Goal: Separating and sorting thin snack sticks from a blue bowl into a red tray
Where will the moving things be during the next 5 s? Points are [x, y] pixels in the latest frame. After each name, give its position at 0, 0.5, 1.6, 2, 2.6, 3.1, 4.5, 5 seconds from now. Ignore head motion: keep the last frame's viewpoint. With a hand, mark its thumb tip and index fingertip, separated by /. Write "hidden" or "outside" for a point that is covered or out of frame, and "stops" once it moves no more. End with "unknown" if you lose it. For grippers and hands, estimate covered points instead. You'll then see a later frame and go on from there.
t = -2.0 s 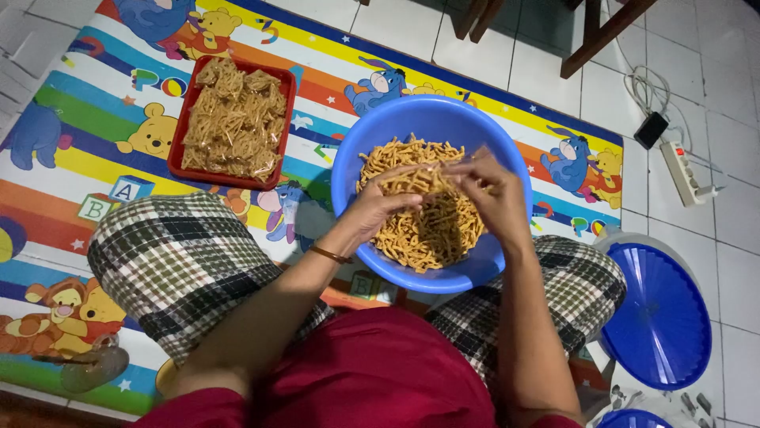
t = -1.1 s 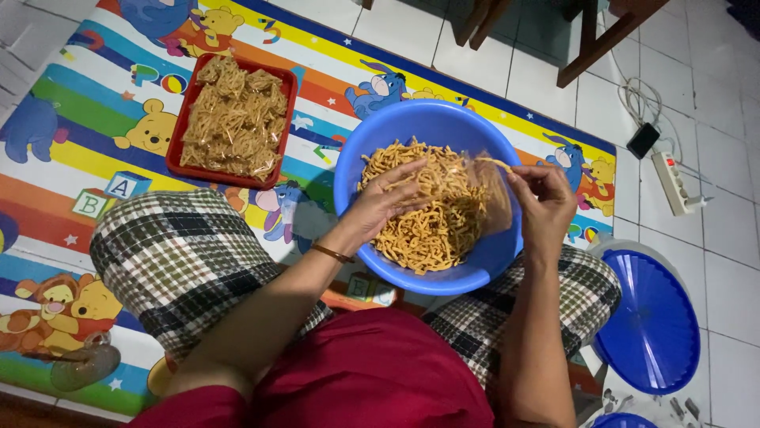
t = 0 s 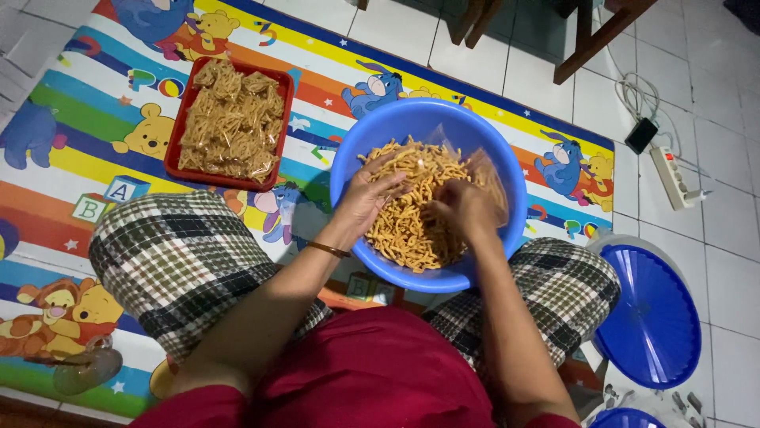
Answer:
small clear plastic bag of snack sticks: [410, 164] [415, 168] [419, 176] [414, 182] [416, 166] [420, 170] [408, 162] [412, 168]
left hand: [401, 175]/[397, 151] [407, 180]/[402, 159] [415, 193]/[411, 165] [414, 193]/[414, 169] [391, 164]/[405, 151] [412, 186]/[410, 155] [398, 172]/[394, 150] [409, 187]/[402, 154]
right hand: [433, 207]/[441, 201] [430, 210]/[435, 197] [451, 168]/[464, 164] [438, 178]/[435, 171] [443, 173]/[447, 162] [510, 151]/[517, 142] [456, 158]/[455, 155] [440, 173]/[424, 165]

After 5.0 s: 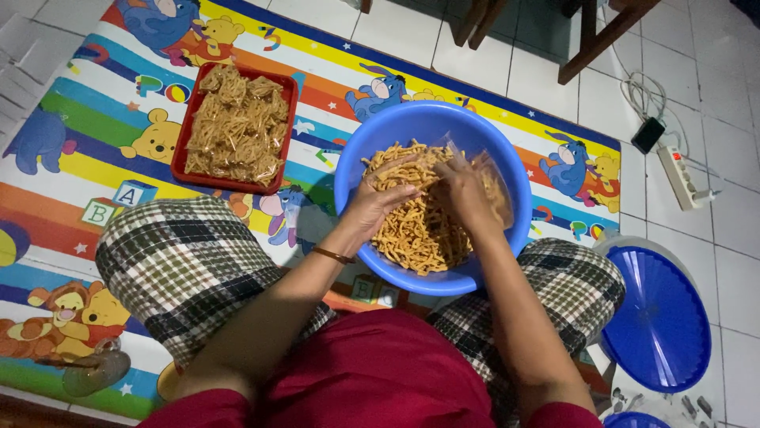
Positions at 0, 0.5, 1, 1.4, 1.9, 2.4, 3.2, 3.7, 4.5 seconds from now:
small clear plastic bag of snack sticks: [416, 169] [415, 166] [427, 177] [419, 188] [415, 194] [419, 193] [405, 162] [416, 174] [422, 196]
left hand: [413, 188]/[406, 155] [412, 184]/[406, 149] [415, 199]/[411, 161] [420, 208]/[415, 176] [419, 213]/[417, 183] [402, 176]/[427, 172] [384, 166]/[389, 151] [397, 180]/[405, 160] [404, 183]/[421, 173]
right hand: [444, 174]/[428, 166] [486, 161]/[491, 146] [480, 161]/[472, 154] [448, 174]/[460, 156] [434, 182]/[453, 159] [438, 184]/[450, 157] [437, 243]/[445, 225] [492, 187]/[495, 179] [443, 185]/[455, 181]

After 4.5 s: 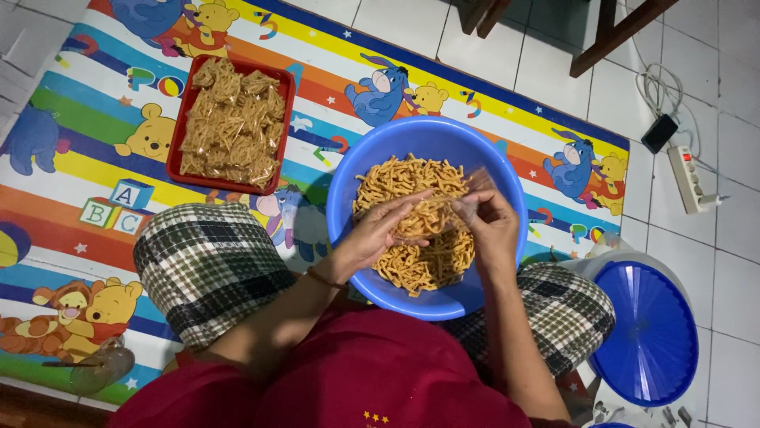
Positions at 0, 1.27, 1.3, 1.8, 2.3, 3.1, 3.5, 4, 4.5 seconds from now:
small clear plastic bag of snack sticks: [427, 218] [393, 175] [391, 175] [375, 164] [408, 200] [420, 217] [419, 213] [417, 209] [410, 189]
left hand: [410, 204]/[427, 191] [369, 174]/[378, 156] [368, 174]/[377, 154] [369, 188]/[363, 159] [402, 231]/[401, 187] [413, 240]/[416, 200] [413, 237]/[417, 197] [412, 236]/[414, 196] [392, 203]/[396, 179]
right hand: [450, 206]/[463, 202] [423, 246]/[423, 238] [423, 243]/[425, 234] [412, 225]/[413, 216] [469, 200]/[471, 191] [466, 212]/[464, 206] [441, 203]/[456, 193] [438, 199]/[452, 185] [481, 200]/[472, 186]

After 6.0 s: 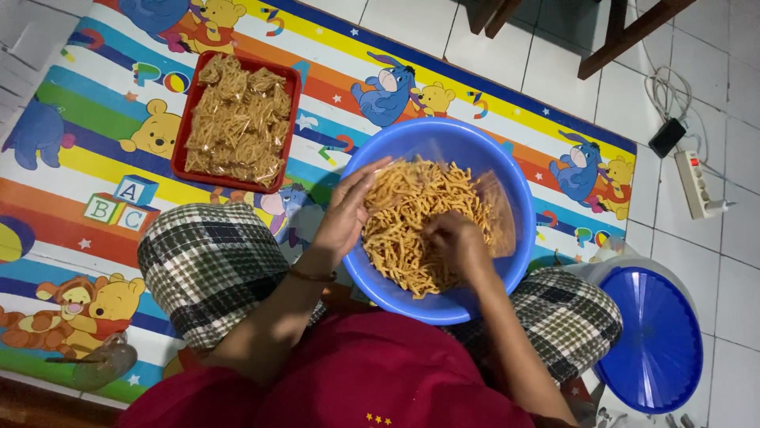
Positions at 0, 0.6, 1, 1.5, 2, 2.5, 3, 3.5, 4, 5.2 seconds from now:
small clear plastic bag of snack sticks: [395, 181] [413, 189] [421, 215] [413, 205] [411, 184] [409, 191] [419, 212] [416, 216] [403, 188] [378, 178]
thin snack stick: hidden [482, 192] [452, 199] hidden hidden hidden hidden hidden hidden hidden
left hand: [374, 173]/[388, 154] [399, 208]/[399, 173] [419, 225]/[425, 195] [411, 216]/[417, 187] [392, 198]/[393, 174] [407, 211]/[404, 173] [415, 226]/[419, 191] [419, 228]/[426, 195] [398, 194]/[403, 165] [368, 174]/[374, 151]
right hand: [432, 242]/[429, 234] [499, 200]/[510, 186] [460, 206]/[477, 177] [441, 195]/[463, 172] [457, 197]/[464, 182] [434, 251]/[429, 244] [481, 206]/[485, 198] [439, 213]/[450, 206] [484, 195]/[480, 181] [415, 181]/[402, 179]

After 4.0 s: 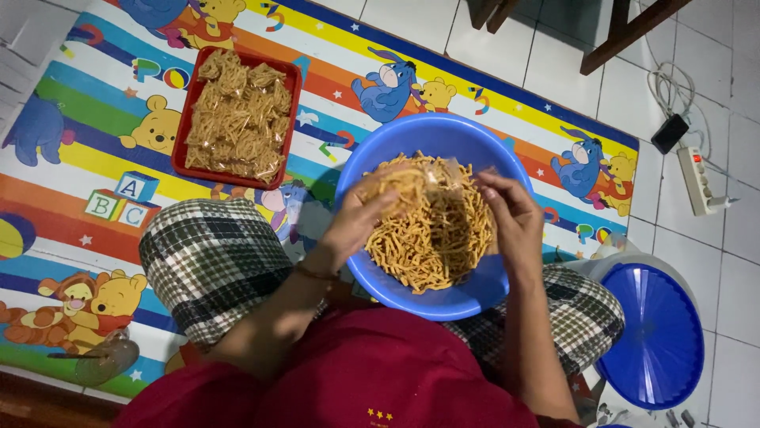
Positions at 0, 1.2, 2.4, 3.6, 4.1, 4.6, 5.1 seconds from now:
small clear plastic bag of snack sticks: [404, 184] [378, 174] [419, 214] [378, 174] [358, 160] [366, 159] [372, 164]
left hand: [398, 191]/[403, 161] [368, 170]/[374, 147] [423, 228]/[427, 190] [358, 163]/[375, 148] [335, 149]/[355, 129] [338, 152]/[350, 133] [344, 154]/[360, 137]
right hand: [485, 191]/[481, 177] [415, 177]/[403, 175] [447, 204]/[464, 194] [481, 172]/[485, 145] [394, 186]/[395, 179] [422, 212]/[423, 206] [448, 210]/[441, 205]

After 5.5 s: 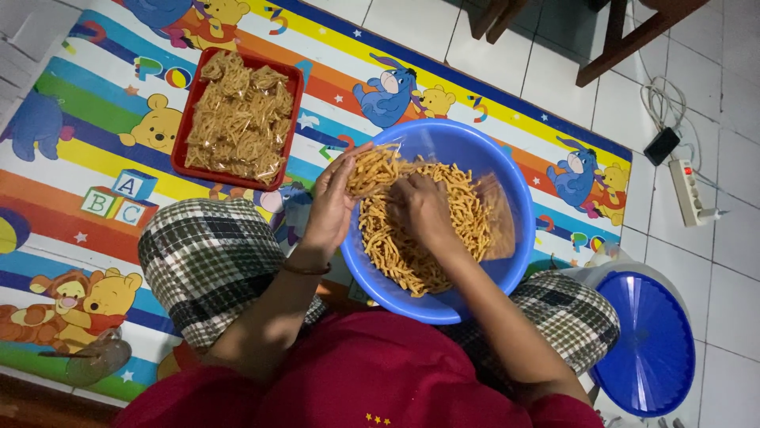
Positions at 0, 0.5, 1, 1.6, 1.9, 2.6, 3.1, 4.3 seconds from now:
small clear plastic bag of snack sticks: [376, 169] [376, 172] [384, 177] [410, 202] [411, 200] [417, 203] [422, 215] [402, 189]
left hand: [350, 158]/[366, 142] [350, 159]/[368, 145] [371, 176]/[378, 152] [415, 218]/[414, 178] [416, 212]/[417, 177] [420, 222]/[422, 181] [428, 228]/[432, 192] [402, 195]/[403, 165]
right hand: [392, 209]/[397, 193] [392, 207]/[391, 202] [405, 206]/[412, 204] [451, 193]/[454, 184] [451, 199]/[456, 193] [471, 196]/[470, 189] [453, 212]/[457, 203] [506, 187]/[512, 173]

